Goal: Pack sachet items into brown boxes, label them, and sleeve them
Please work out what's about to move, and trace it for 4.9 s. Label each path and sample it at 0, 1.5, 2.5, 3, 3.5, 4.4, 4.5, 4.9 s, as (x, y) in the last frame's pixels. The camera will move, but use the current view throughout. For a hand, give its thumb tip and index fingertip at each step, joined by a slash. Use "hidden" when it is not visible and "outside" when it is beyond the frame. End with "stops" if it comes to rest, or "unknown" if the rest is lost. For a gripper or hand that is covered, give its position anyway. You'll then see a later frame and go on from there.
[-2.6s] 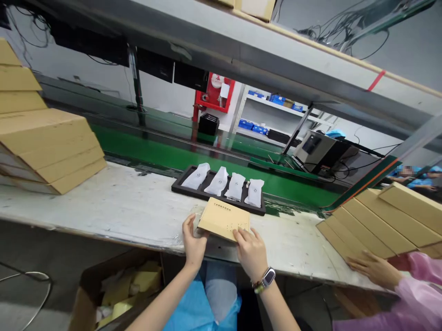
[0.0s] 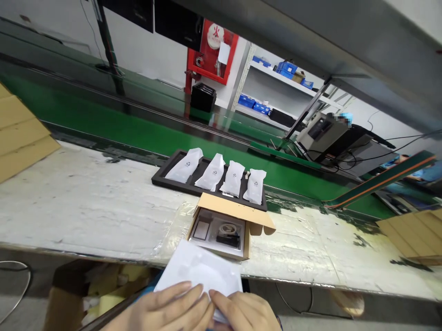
brown cardboard box: (222, 228) (224, 221) (231, 222) (231, 222) (231, 222) (229, 216) (231, 217) (232, 212)
white plastic insert tray: (202, 278) (221, 231) (224, 226) stops
white sachet item: (185, 165) (185, 165) (164, 202) (157, 242) (143, 232) (222, 219) (220, 222) (228, 220)
left hand: outside/(204, 316) (199, 194)/(206, 189) (168, 219)/(153, 199) (139, 245)/(143, 249) (122, 228)/(112, 249) (217, 236)/(211, 217) (222, 236)/(213, 215) (222, 236)/(211, 213)
right hand: (218, 321)/(213, 296) (223, 258)/(215, 249) (165, 253)/(181, 221) (147, 254)/(154, 242) (155, 230)/(159, 238) (233, 231)/(222, 215) (229, 230)/(220, 213) (227, 214)/(224, 211)

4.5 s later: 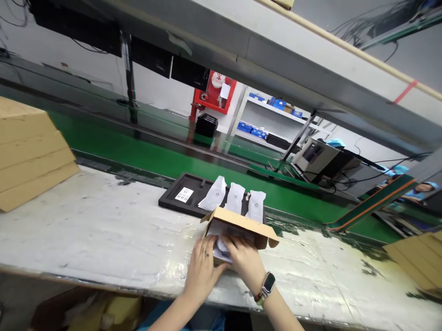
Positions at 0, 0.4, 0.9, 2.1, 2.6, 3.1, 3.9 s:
brown cardboard box: (233, 239) (235, 233) (233, 233) (230, 242) (231, 244) (227, 270) (234, 229)
white sachet item: (224, 244) (232, 242) (232, 242) (236, 246) (236, 246) hidden hidden
left hand: (226, 259)/(217, 235) (226, 259)/(215, 233) (227, 260)/(216, 233) (214, 222)/(219, 214) (214, 225)/(220, 209) (189, 288)/(209, 250) (221, 206)/(226, 206)
right hand: (232, 252)/(224, 234) (230, 235)/(228, 232) (229, 230)/(225, 234) (269, 242)/(269, 226) (267, 233)/(262, 232) (251, 291)/(256, 259) (269, 224)/(264, 220)

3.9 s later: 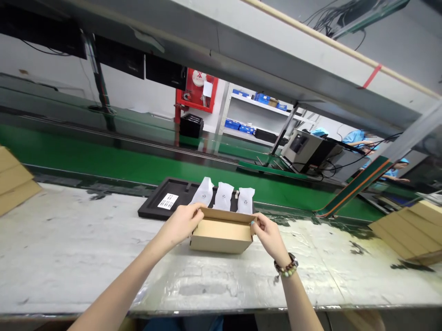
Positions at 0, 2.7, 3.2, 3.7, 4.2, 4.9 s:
brown cardboard box: (222, 232) hidden (239, 264) stops
white barcode label: (168, 201) hidden hidden (197, 313) outside outside

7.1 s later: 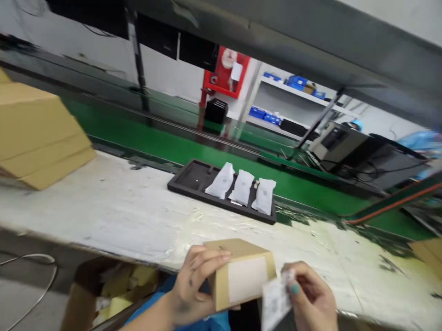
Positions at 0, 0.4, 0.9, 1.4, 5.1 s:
white barcode label: (277, 301) (250, 280) (249, 279) (248, 278) hidden
left hand: (235, 306)/(227, 261) (235, 304)/(227, 267) (229, 299)/(229, 280) (229, 299)/(230, 280) outside
right hand: (284, 278)/(284, 282) (265, 269)/(266, 278) (262, 266)/(265, 276) (262, 266)/(263, 276) unknown

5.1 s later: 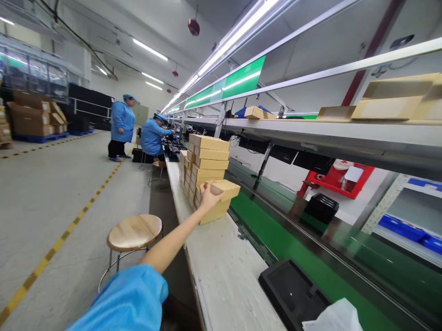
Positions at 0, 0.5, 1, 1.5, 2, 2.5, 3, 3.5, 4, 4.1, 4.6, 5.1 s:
brown cardboard box: (221, 190) (257, 302) outside outside outside outside outside outside outside outside outside outside

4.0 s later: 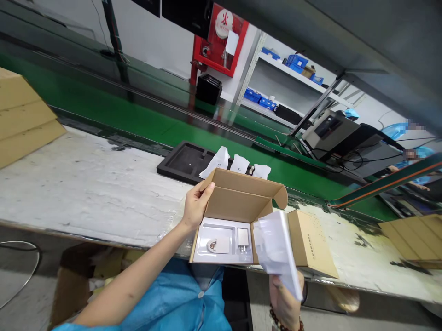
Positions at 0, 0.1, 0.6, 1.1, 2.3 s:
brown cardboard box: (229, 221) (229, 220) (232, 222) (233, 229) (237, 226)
white plastic insert tray: (278, 249) (243, 242) (225, 234) (231, 233) hidden
left hand: (213, 185)/(215, 182) (213, 185)/(215, 182) (215, 189)/(218, 186) (208, 216)/(214, 194) (215, 196)/(221, 190)
right hand: (275, 277)/(258, 264) (248, 269)/(243, 266) (227, 255)/(217, 241) (273, 230)/(297, 218) (280, 220)/(272, 219)

